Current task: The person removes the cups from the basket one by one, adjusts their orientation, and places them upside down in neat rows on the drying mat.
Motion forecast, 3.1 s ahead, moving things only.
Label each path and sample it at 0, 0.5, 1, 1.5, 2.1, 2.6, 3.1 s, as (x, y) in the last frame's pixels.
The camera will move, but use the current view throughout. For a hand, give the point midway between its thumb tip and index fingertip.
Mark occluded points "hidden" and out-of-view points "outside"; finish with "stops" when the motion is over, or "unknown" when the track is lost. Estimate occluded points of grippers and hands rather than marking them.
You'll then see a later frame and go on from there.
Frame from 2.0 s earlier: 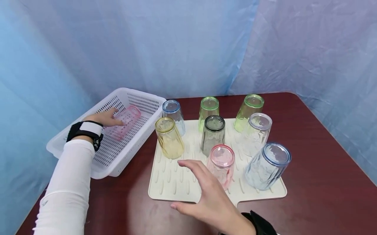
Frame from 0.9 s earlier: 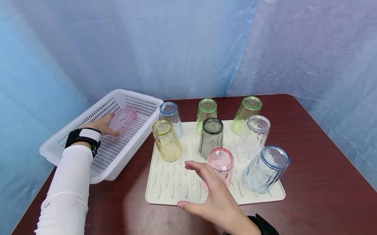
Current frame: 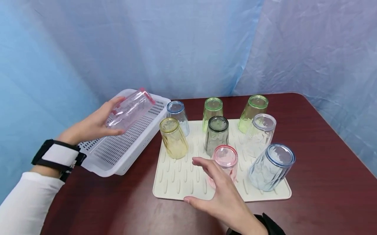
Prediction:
pink transparent cup: (130, 110) (166, 139) (199, 167) (205, 175) (177, 169) (169, 166) (166, 167)
left hand: (127, 115) (158, 145) (188, 170) (195, 179) (165, 175) (148, 179) (146, 177)
right hand: (190, 179) (197, 174) (216, 168) (214, 168) (179, 161) (165, 159) (162, 157)

